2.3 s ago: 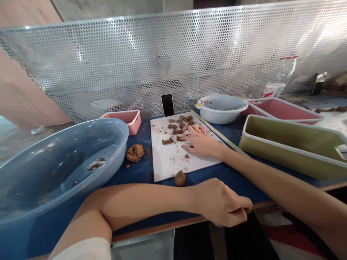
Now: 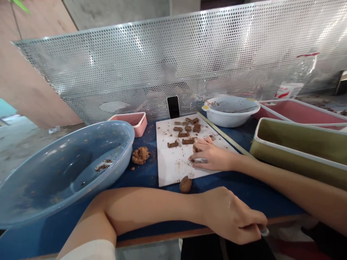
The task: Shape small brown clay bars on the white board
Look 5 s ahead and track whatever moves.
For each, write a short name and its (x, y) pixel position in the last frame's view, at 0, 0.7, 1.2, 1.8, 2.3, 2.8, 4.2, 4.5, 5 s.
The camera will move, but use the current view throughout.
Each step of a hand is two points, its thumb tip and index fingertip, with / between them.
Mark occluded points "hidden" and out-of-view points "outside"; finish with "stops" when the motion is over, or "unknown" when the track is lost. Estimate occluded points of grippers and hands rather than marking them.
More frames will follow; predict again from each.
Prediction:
right hand: (193, 165)/(191, 161) (197, 157)/(199, 161) (197, 157)/(199, 157) (197, 157)/(201, 155) (197, 152)/(200, 154) (198, 152)/(201, 155) (200, 146)/(202, 148) (201, 146)/(203, 150) (203, 144)/(205, 149)

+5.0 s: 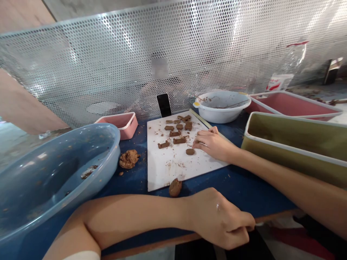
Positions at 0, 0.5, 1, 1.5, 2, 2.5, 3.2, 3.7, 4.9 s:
left hand: (245, 229)/(246, 229) (245, 229)/(246, 229) (245, 229)/(246, 230) (245, 231)/(246, 230) (245, 230)/(246, 229) (246, 229)/(246, 230) (246, 230)/(245, 230) (179, 147)/(186, 144) (178, 154)/(184, 157)
right hand: (193, 143)/(196, 149) (191, 147)/(195, 151) (190, 148)/(194, 151) (192, 145)/(193, 147) (191, 145)/(189, 145) (198, 145)/(191, 142) (202, 144)/(192, 142) (201, 146)/(197, 150) (196, 150)/(196, 153)

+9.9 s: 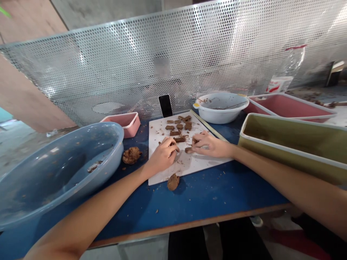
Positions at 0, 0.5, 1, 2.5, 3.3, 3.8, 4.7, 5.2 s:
right hand: (192, 151)/(189, 154) (192, 153)/(195, 157) (192, 152)/(193, 155) (192, 153)/(190, 155) (193, 154)/(188, 153) (194, 156)/(198, 158) (192, 157)/(186, 152) (192, 156)/(187, 152)

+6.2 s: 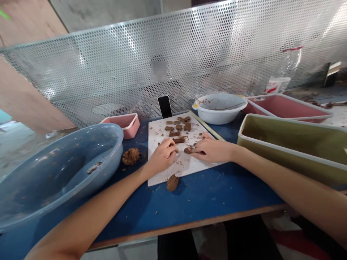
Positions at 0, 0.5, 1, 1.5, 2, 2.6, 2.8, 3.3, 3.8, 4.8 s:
right hand: (191, 155)/(201, 159) (190, 155)/(186, 153) (191, 155)/(187, 154) (191, 155)/(186, 152) (192, 155)/(189, 153) (192, 157)/(186, 151) (193, 157)/(187, 152) stops

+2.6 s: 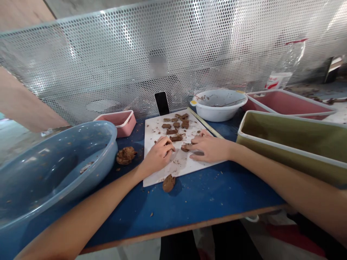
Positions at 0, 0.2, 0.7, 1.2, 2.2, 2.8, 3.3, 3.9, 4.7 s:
right hand: (190, 156)/(183, 150) (190, 156)/(184, 151) (190, 155)/(185, 150) (191, 154)/(186, 152) (189, 154)/(185, 152) (188, 153)/(186, 152) (187, 153)/(185, 151) (188, 153)/(187, 151) (185, 150)/(185, 147)

